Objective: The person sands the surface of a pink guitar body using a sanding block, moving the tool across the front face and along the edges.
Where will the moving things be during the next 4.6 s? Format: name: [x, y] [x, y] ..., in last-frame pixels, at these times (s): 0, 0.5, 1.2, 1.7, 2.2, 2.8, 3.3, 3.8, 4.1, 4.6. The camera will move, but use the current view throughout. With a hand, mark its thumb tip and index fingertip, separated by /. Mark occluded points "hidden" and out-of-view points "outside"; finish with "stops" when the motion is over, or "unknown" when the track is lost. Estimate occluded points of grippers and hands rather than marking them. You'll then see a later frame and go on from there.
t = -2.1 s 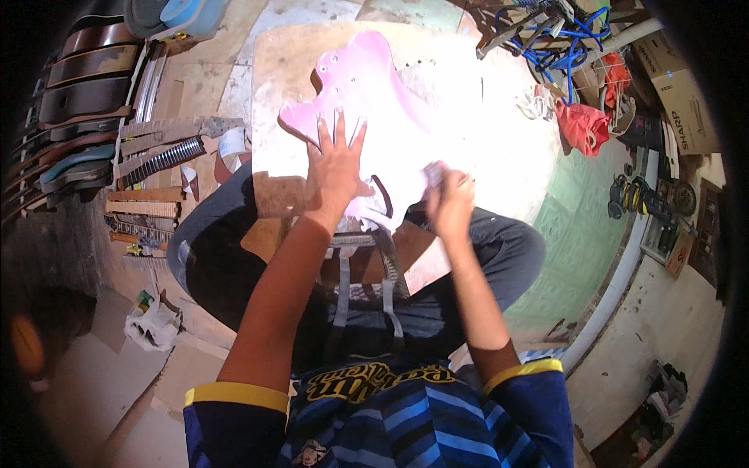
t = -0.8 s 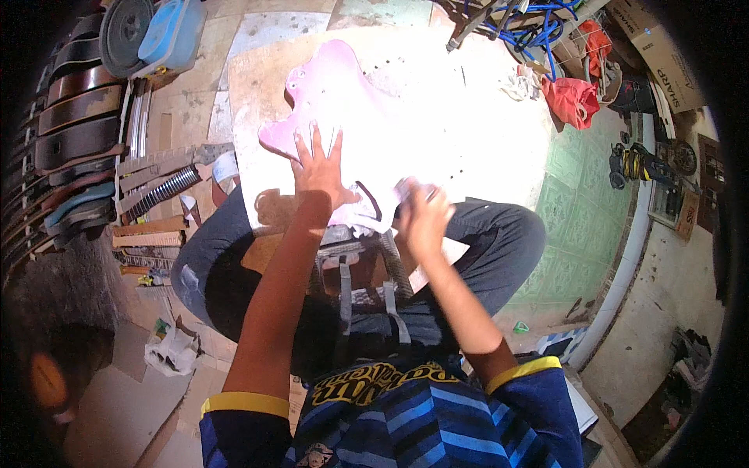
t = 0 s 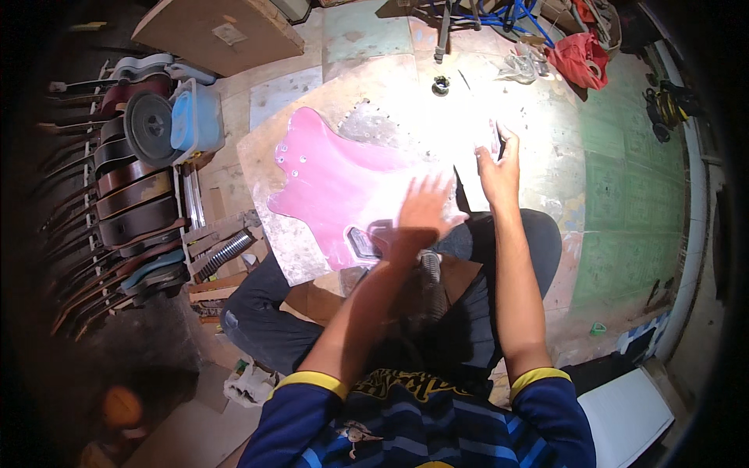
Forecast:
pink guitar body: [356, 190] [356, 190] [356, 190] [356, 190] [356, 190] [358, 179] [374, 187] [384, 193] [380, 190] [376, 192]
sanding block: [494, 142] [450, 144] [451, 149] [462, 148] [452, 146] [450, 149] [422, 156] [354, 226] [365, 194] [397, 151]
left hand: [452, 212]/[435, 175] [307, 188]/[281, 179] [316, 139]/[294, 123] [346, 148]/[333, 127] [446, 225]/[441, 194] [285, 192]/[277, 187] [349, 240]/[337, 243] [366, 262]/[353, 255] [365, 256]/[325, 220] [364, 261]/[324, 201]
right hand: [480, 147]/[497, 127] [438, 154]/[448, 131] [439, 156]/[450, 134] [449, 154]/[461, 131] [442, 154]/[454, 128] [442, 159]/[454, 135] [412, 177]/[407, 158] [370, 206]/[359, 197] [383, 178]/[375, 164] [399, 159]/[392, 148]

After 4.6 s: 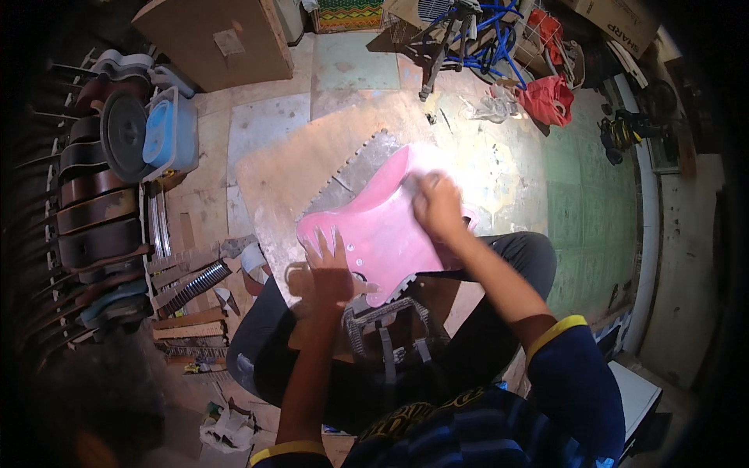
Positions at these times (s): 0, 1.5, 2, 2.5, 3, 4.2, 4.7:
sanding block: [414, 184] [431, 198] [430, 201] [388, 235] [439, 155] [457, 141] [498, 171]
right hand: [416, 191]/[409, 181] [435, 214]/[433, 193] [431, 215]/[426, 197] [407, 225]/[395, 213] [432, 181]/[428, 168] [456, 155]/[460, 132] [487, 175]/[497, 156]

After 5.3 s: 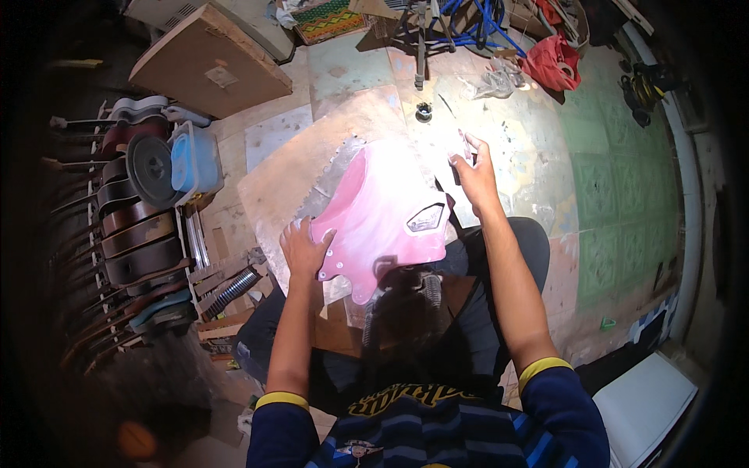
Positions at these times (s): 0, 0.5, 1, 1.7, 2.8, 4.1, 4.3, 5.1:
sanding block: [465, 149] [428, 176] [424, 189] [416, 185] [425, 205] [419, 195] [410, 239] [420, 274]
left hand: [333, 232]/[306, 216] [351, 258]/[325, 260] [359, 222]/[342, 202] stops
right hand: [450, 157]/[465, 140] [429, 188]/[433, 157] [425, 210]/[420, 186] [417, 208]/[414, 185] [427, 221]/[427, 199] [423, 206]/[420, 184] [414, 251]/[409, 230] [419, 277]/[410, 257]

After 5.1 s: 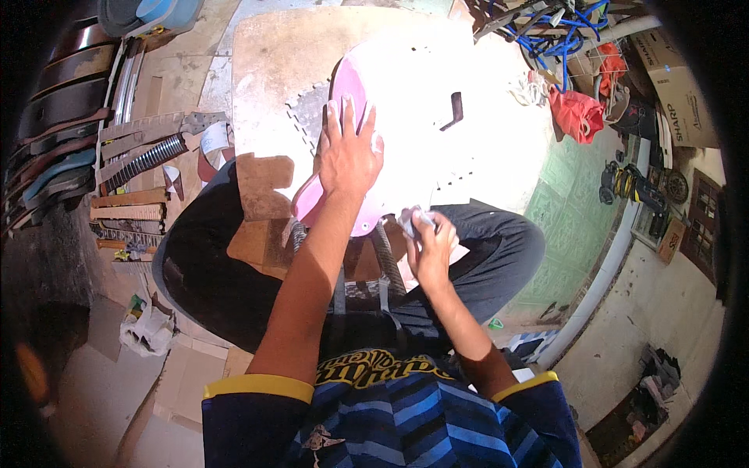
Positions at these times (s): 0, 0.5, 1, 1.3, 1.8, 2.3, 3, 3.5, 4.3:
sanding block: [415, 221] [415, 183] [420, 183] [431, 146] [377, 203] [372, 192] [346, 210] [418, 119] [384, 147]
left hand: [374, 137]/[367, 104] [373, 135]/[367, 102] [374, 137]/[366, 104] [374, 137]/[368, 105] [375, 139]/[369, 103] [379, 137]/[370, 98] [387, 124]/[375, 95] [389, 119]/[380, 95] [378, 106]/[360, 89]
right hand: [409, 223]/[415, 200] [415, 198]/[420, 174] [417, 202]/[427, 182] [424, 175]/[433, 155] [382, 218]/[384, 196] [387, 205]/[385, 182] [356, 218]/[352, 198] [400, 154]/[406, 136] [370, 188]/[369, 163]

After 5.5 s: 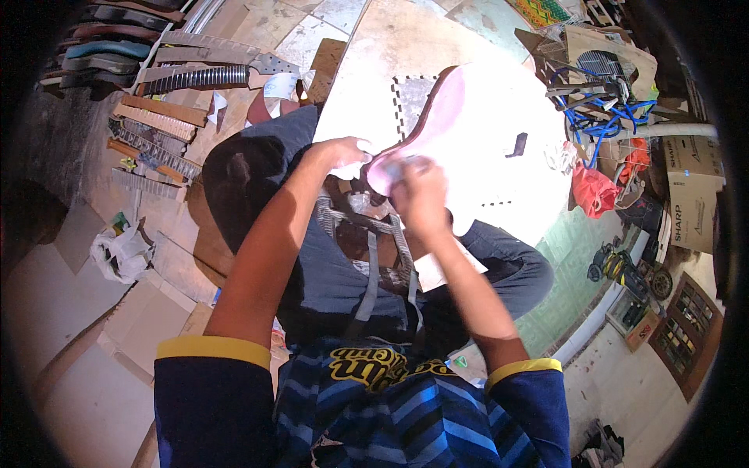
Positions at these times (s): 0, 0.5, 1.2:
sanding block: [400, 171] [497, 146] [523, 165]
left hand: [369, 163]/[371, 150] [384, 167]/[381, 150] [419, 217]/[430, 137]
right hand: [405, 182]/[404, 165] [483, 161]/[488, 151] [508, 175]/[520, 163]

